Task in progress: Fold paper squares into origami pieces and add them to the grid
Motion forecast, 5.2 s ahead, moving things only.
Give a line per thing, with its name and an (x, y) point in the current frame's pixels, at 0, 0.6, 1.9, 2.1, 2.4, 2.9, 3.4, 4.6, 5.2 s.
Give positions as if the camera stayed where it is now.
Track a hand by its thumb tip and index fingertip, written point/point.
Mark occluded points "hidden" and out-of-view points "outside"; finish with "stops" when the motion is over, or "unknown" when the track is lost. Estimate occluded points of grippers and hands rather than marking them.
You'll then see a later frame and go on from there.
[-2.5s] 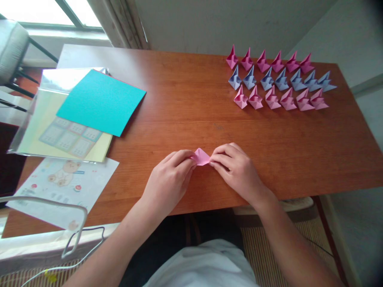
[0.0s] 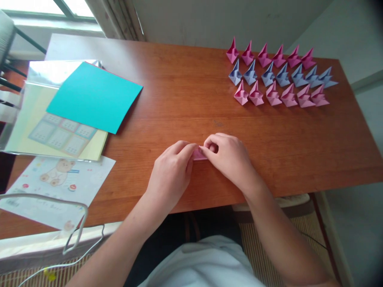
left hand: (192, 154)/(198, 151) (203, 187)/(208, 166) (216, 193)/(215, 169) (213, 191)/(212, 167) (218, 189)/(206, 159) (223, 190)/(206, 157) (222, 189)/(210, 157) (208, 184)/(199, 160) (202, 186)/(194, 158)
right hand: (203, 148)/(207, 153) (199, 147)/(206, 151) (200, 147)/(206, 152) (200, 148)/(206, 151) (200, 148)/(206, 152) (200, 146)/(206, 151) (201, 146)/(207, 149) (213, 157)/(206, 157) (216, 171)/(208, 156)

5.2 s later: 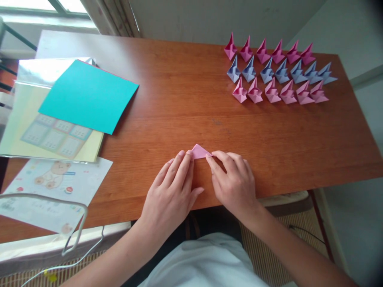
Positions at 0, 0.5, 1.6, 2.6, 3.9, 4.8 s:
left hand: (201, 186)/(192, 158) (195, 185)/(190, 158) (210, 188)/(196, 159) (209, 181)/(201, 157) (196, 157)/(201, 145) (203, 162)/(201, 147)
right hand: (215, 170)/(207, 155) (215, 170)/(208, 156) (215, 169)/(207, 155) (216, 168)/(207, 154) (216, 152)/(210, 150) (209, 154)/(208, 146)

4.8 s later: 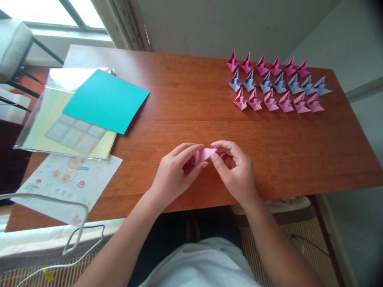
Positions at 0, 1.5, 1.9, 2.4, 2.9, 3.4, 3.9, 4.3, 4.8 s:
pink origami paper: (205, 155) (196, 150) (196, 151) (198, 150) (191, 151) (185, 156) (189, 156) (196, 158) (198, 158)
left hand: (206, 162)/(204, 149) (204, 161)/(201, 146) (205, 162)/(202, 148) (203, 162)/(203, 146) (197, 158)/(200, 144) (192, 157)/(194, 153) (194, 157)/(197, 150) (198, 159)/(199, 146) (200, 160)/(202, 150)
right hand: (212, 155)/(211, 148) (201, 166)/(196, 151) (203, 165)/(196, 152) (204, 165)/(197, 151) (201, 165)/(194, 149) (199, 166)/(192, 151) (199, 163)/(192, 154) (209, 161)/(193, 155) (210, 163)/(194, 156)

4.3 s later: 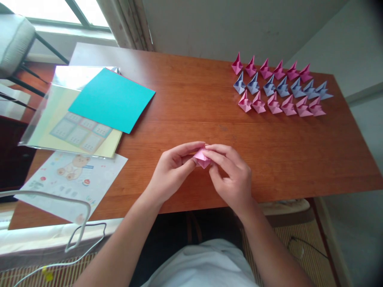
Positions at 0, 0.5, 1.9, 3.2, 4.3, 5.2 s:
pink origami paper: (202, 158) (204, 159) (206, 154) (212, 156) (208, 161) (209, 160)
left hand: (204, 160)/(205, 146) (208, 160)/(209, 151) (211, 160)/(210, 165) (209, 159)/(209, 171) (215, 171)/(205, 172) (214, 167)/(208, 167)
right hand: (215, 162)/(200, 155) (216, 163)/(201, 156) (212, 156)/(209, 156) (218, 151)/(217, 150) (210, 157)/(209, 157) (208, 157)/(209, 162)

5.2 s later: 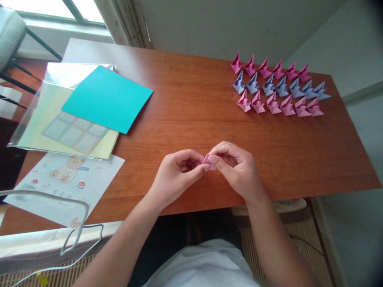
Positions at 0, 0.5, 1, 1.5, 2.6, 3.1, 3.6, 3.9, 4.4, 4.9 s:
pink origami paper: (208, 161) (207, 160) (207, 161) (202, 154) (201, 158) (201, 160) (202, 161) (203, 161) (202, 156) (200, 164)
left hand: (214, 168)/(207, 168) (209, 161)/(203, 161) (208, 161)/(202, 164) (202, 154)/(195, 157) (214, 167)/(203, 167) (212, 172)/(200, 171) (213, 168)/(203, 169) (210, 160)/(207, 166) (212, 165)/(204, 163) (205, 157)/(202, 170)
right hand: (208, 158)/(209, 164) (211, 160)/(212, 158) (208, 160)/(204, 162) (204, 157)/(204, 154) (209, 158)/(209, 163) (207, 156)/(207, 163) (204, 157)/(204, 161) (206, 158)/(206, 165) (207, 155)/(205, 159) (204, 161)/(202, 163)

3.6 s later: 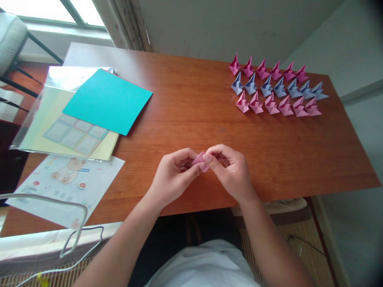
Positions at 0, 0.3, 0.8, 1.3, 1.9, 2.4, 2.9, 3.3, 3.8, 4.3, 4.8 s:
left hand: (212, 168)/(202, 169) (209, 160)/(206, 167) (211, 165)/(203, 163) (204, 157)/(201, 170) (213, 167)/(205, 167) (206, 157)/(205, 167) (202, 156)/(202, 155) (209, 163)/(202, 158) (207, 160)/(203, 156) (208, 162)/(202, 158) (208, 160)/(201, 162)
right hand: (203, 158)/(203, 161) (205, 159)/(205, 165) (206, 156)/(204, 159) (203, 162)/(201, 164) (208, 156)/(206, 156) (205, 160)/(204, 157) (205, 170)/(205, 153) (206, 170)/(199, 156) (205, 171)/(201, 163) (205, 172)/(200, 170) (202, 165)/(200, 167)

